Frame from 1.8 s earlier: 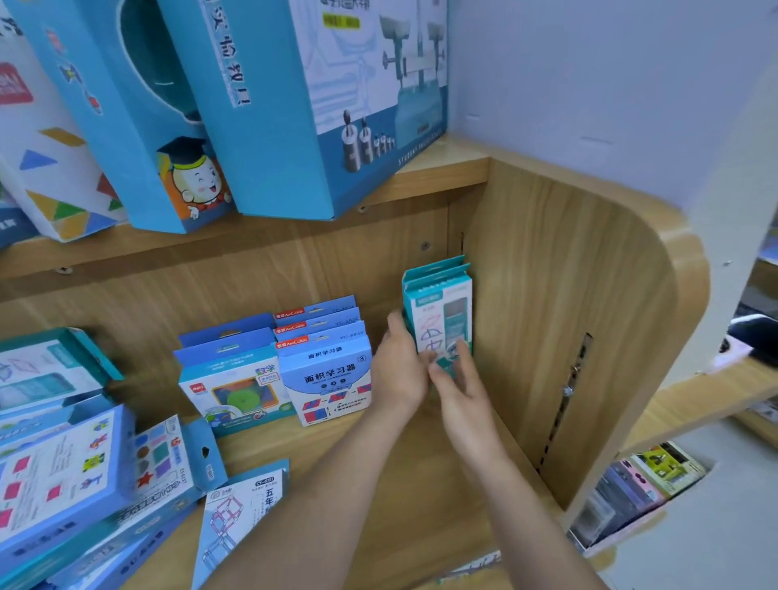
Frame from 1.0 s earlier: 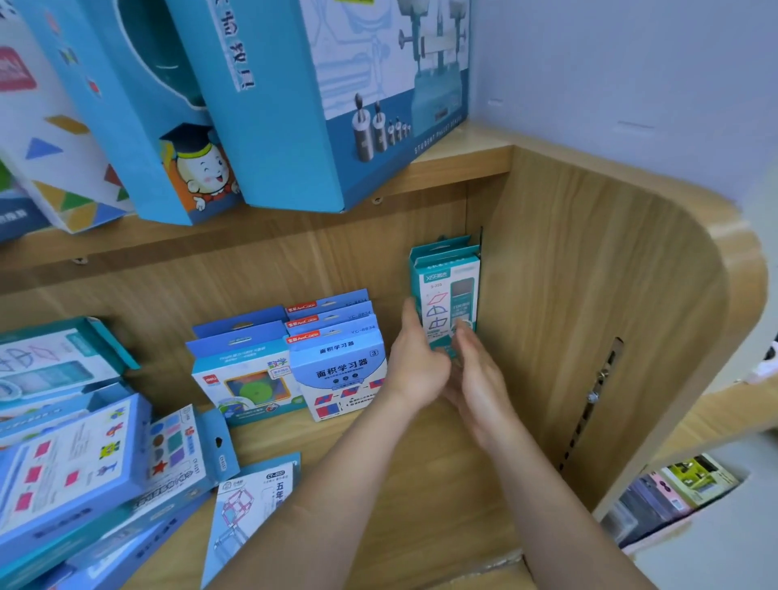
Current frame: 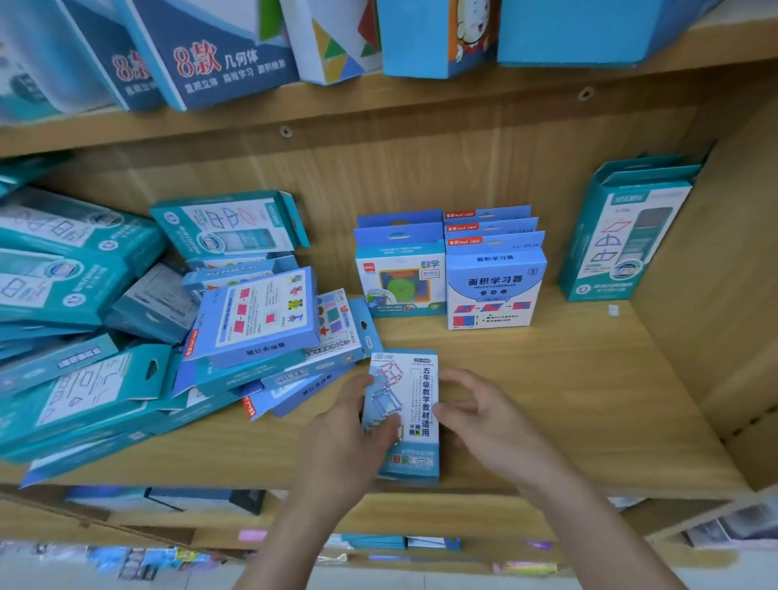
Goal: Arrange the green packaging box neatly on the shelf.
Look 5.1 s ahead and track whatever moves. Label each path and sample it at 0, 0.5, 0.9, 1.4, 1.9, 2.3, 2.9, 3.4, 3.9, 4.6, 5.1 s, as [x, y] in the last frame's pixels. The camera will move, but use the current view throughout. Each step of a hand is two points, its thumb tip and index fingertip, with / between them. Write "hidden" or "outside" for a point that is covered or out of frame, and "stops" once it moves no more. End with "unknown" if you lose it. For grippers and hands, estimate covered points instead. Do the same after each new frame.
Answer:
light blue box with wireframe cuboids: [404, 414] [418, 383] [383, 362] [387, 376] [400, 400] [423, 438] [423, 438] [423, 438] [426, 403] [396, 368] [443, 369]
blue and white area-learning box: [253, 316] [253, 316] [253, 316] [266, 319] [256, 280] [355, 312] [473, 278] [528, 384] [580, 361] [494, 301] [512, 292]
left hand: [400, 415]/[380, 373] [397, 404]/[385, 360] [269, 348]/[257, 314] [284, 370]/[267, 314] [246, 294]/[237, 251] [355, 306]/[361, 258] [394, 294]/[392, 221] [466, 375]/[488, 322] [450, 418]/[401, 339] [422, 406]/[357, 315] [448, 390]/[411, 320]
right hand: [431, 403]/[424, 374] [449, 380]/[458, 339] [433, 367]/[440, 324] [425, 366]/[430, 336] [425, 379]/[427, 364] [466, 319]/[462, 302] [503, 324]/[500, 292] [537, 380]/[578, 287] [593, 357]/[602, 328] [513, 308]/[512, 266] [457, 364]/[463, 336]

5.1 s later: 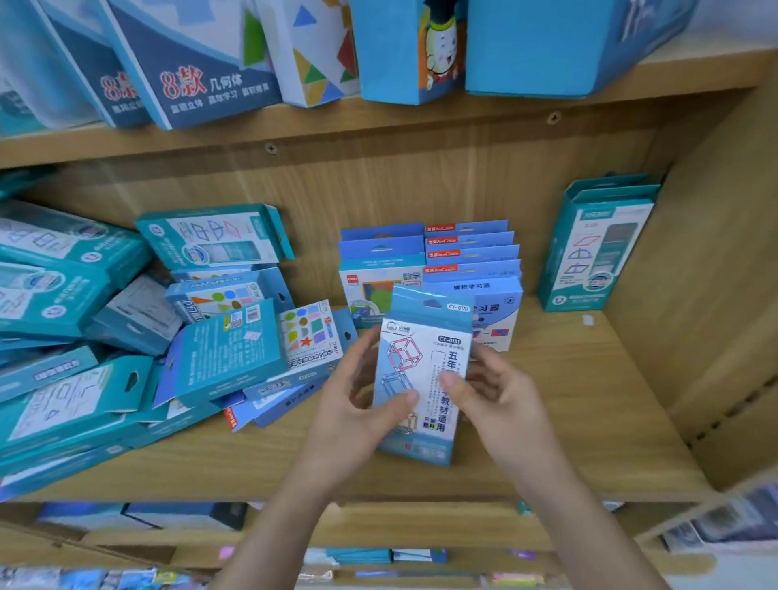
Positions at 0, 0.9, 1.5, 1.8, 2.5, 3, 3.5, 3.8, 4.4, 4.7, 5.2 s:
light blue box with wireframe cuboids: [422, 377] [604, 386] [551, 329] [511, 337] [577, 305] [562, 301] [525, 303] [512, 297] [485, 294] [516, 284] [529, 266]
blue and white area-learning box: [486, 310] [486, 310] [486, 310] [486, 310] [486, 310] [486, 310] [486, 310] [447, 297] [411, 298] [426, 274] [426, 274]
blue box with colorful shape patterns: [309, 342] [309, 342] [309, 342] [309, 342] [309, 342] [327, 347] [319, 378] [331, 339] stops
left hand: [427, 398]/[392, 330] [576, 380]/[564, 342] [409, 296]/[340, 217] [408, 284]/[351, 221] [504, 284]/[550, 244] [371, 352]/[335, 310] [357, 371]/[343, 319] [417, 333]/[403, 251] [382, 323]/[366, 262] [457, 293]/[469, 220] [522, 260]/[524, 209]
right hand: [436, 373]/[441, 345] [649, 351]/[624, 337] [586, 323]/[581, 302] [545, 333]/[540, 307] [606, 310]/[614, 283] [563, 314]/[583, 284] [526, 319]/[543, 286] [508, 317]/[513, 277] [481, 312]/[487, 269] [517, 297]/[525, 261] [550, 286]/[560, 284]

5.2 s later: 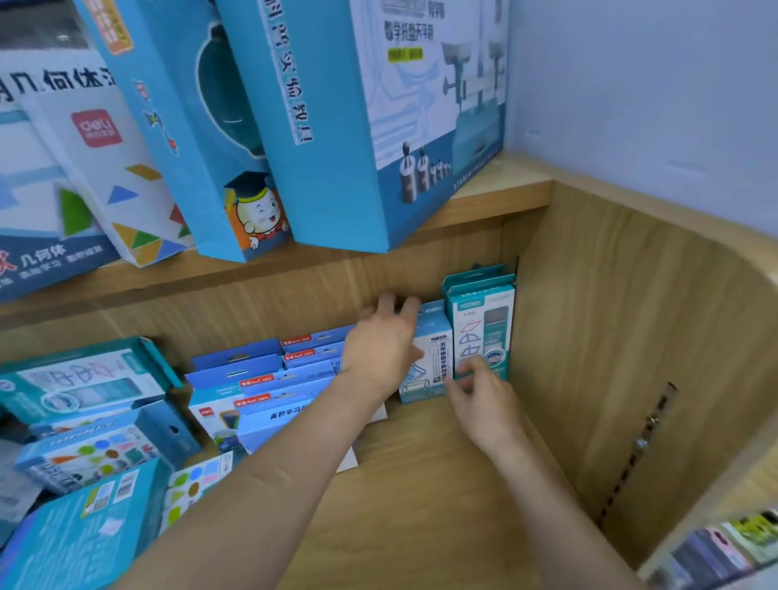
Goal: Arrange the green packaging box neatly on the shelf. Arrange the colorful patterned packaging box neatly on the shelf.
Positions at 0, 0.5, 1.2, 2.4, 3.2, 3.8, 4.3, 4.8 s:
blue and white area-learning box: [274, 426] [274, 426] [331, 430] [335, 418] stops
blue box with colorful shape patterns: [194, 487] [194, 487] [194, 487] [154, 539] [274, 551] [308, 543] [308, 543] [361, 518]
teal and white box with green disc window: [85, 529] [85, 529] [85, 529] [74, 548] outside outside outside outside
left hand: [416, 352]/[409, 304] [366, 363]/[336, 313] [342, 433]/[310, 400] outside/[86, 540] outside [163, 506]/[180, 519] outside/[214, 571] outside/[179, 584]
right hand: [447, 374]/[457, 369] [414, 407]/[420, 358] [361, 430]/[370, 374] [190, 543]/[229, 516] [331, 548]/[312, 483] [248, 543]/[318, 441] outside/[355, 527] [378, 529]/[425, 454]

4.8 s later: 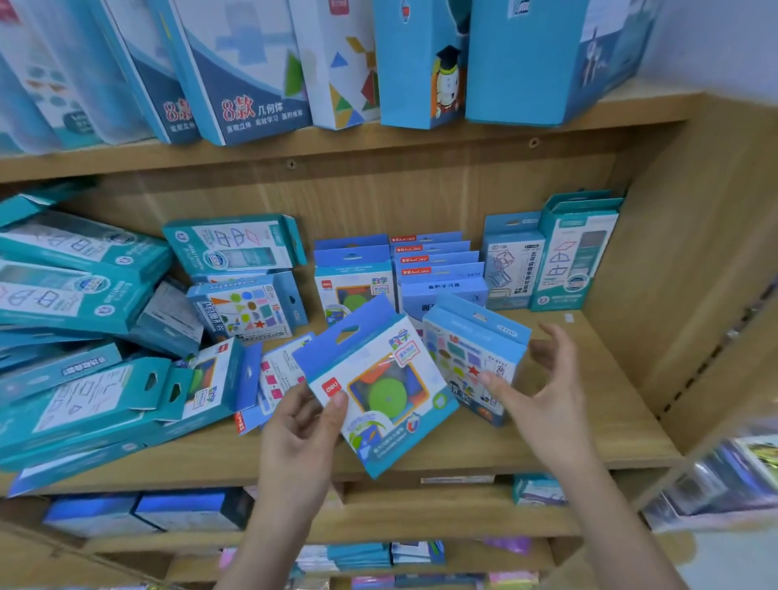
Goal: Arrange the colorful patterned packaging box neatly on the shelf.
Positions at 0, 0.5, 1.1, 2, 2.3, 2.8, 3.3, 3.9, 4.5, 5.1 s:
blue and white area-learning box: [442, 292] [442, 292] [442, 292] [427, 303] [427, 300] [436, 291] [439, 304] stops
blue and white area-learning box: [274, 380] [274, 380] [274, 380] [274, 380] [274, 380] [274, 380] [294, 370] [337, 414] [379, 371] [395, 380]
blue box with colorful shape patterns: [473, 359] [522, 396] stops
teal and white box with green disc window: [379, 388] [363, 367] [355, 298] stops
left hand: [343, 396]/[339, 373] [316, 355]/[323, 340] [325, 296]/[323, 278] [343, 309]/[335, 281] [343, 312]/[319, 261] [414, 319]/[391, 258] [342, 406]/[313, 380] [354, 491]/[336, 408] [338, 367]/[304, 332] [360, 402]/[350, 367]
right hand: [481, 373]/[524, 329] [552, 364]/[576, 348] [473, 332]/[494, 283] [425, 317]/[448, 285] [423, 317]/[450, 265] [430, 293]/[439, 265] [454, 332]/[467, 282] [367, 467]/[362, 389] [413, 376]/[402, 373] [426, 379]/[420, 371]

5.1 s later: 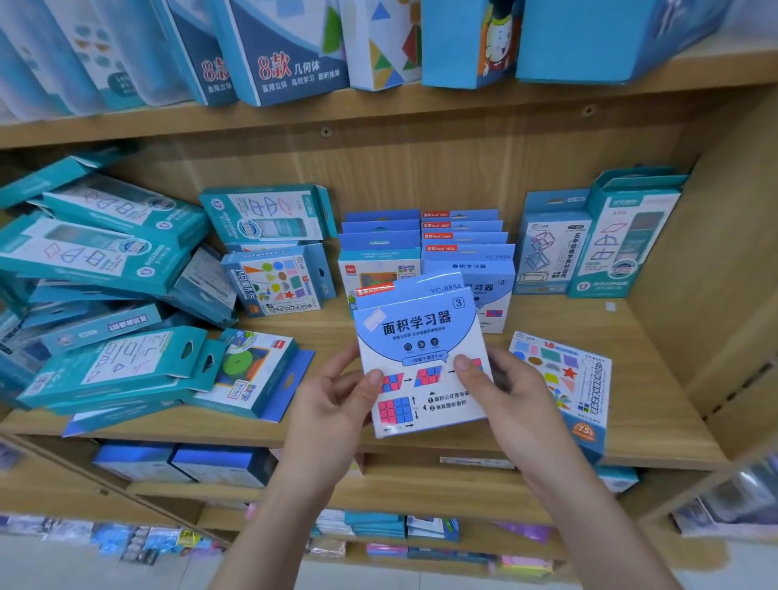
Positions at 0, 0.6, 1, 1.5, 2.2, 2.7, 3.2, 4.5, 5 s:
blue and white area-learning box: [422, 355] [388, 352] [461, 319] [468, 306] stops
blue box with colorful shape patterns: [559, 389] [542, 388] [586, 380] [596, 379] [596, 379] [571, 371] [577, 402] [352, 381] [361, 361]
teal and white box with green disc window: [249, 373] [249, 373] [249, 373] [249, 373] [249, 373] [249, 373] [249, 373] [260, 373] [302, 378]
left hand: [384, 376]/[376, 340] [354, 379]/[350, 349] [417, 334]/[421, 300] [441, 330]/[432, 294] [435, 320]/[428, 295] [447, 317]/[454, 276] [571, 464]/[560, 393] [230, 429]/[253, 390] [276, 415]/[290, 350]
right hand: [454, 357]/[448, 349] [477, 404]/[482, 404] [517, 394]/[530, 347] [487, 322]/[494, 296] [498, 320]/[502, 299] [546, 350]/[571, 309] [596, 428]/[603, 412] [364, 356]/[366, 350] [362, 361]/[389, 321]

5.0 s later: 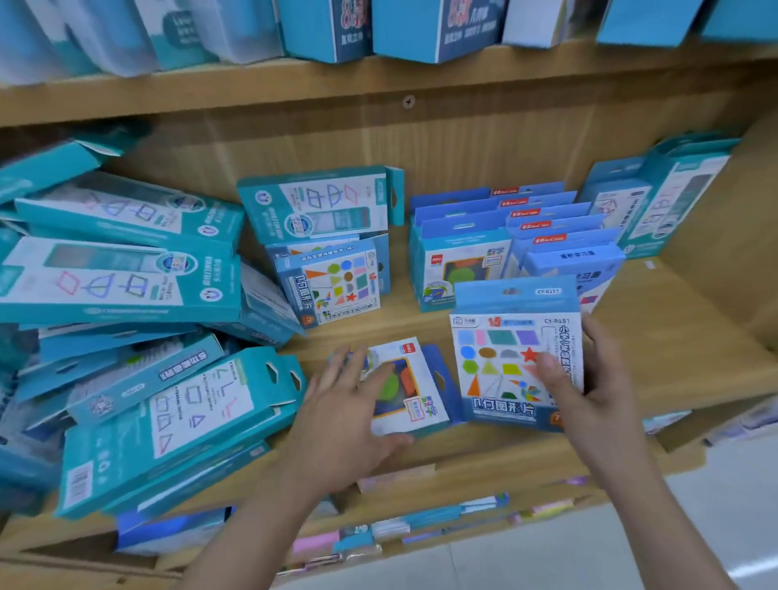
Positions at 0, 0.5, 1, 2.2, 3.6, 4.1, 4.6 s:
blue box with colorful shape patterns: [515, 356] [535, 372] [599, 390] [608, 384] stops
teal and white box with green disc window: [404, 387] [414, 392] [433, 364] [449, 348] [467, 281] [483, 273] [489, 272]
left hand: [416, 433]/[398, 358] [428, 447]/[404, 353] [446, 435]/[419, 328] [427, 362]/[425, 331] [463, 295]/[439, 235] [485, 284]/[436, 224] [553, 280]/[532, 271]
right hand: [541, 356]/[557, 308] [547, 380]/[579, 357] [617, 384]/[667, 383] [529, 375]/[536, 345] [559, 283]/[628, 216] [584, 284]/[637, 217] [608, 274]/[616, 238]

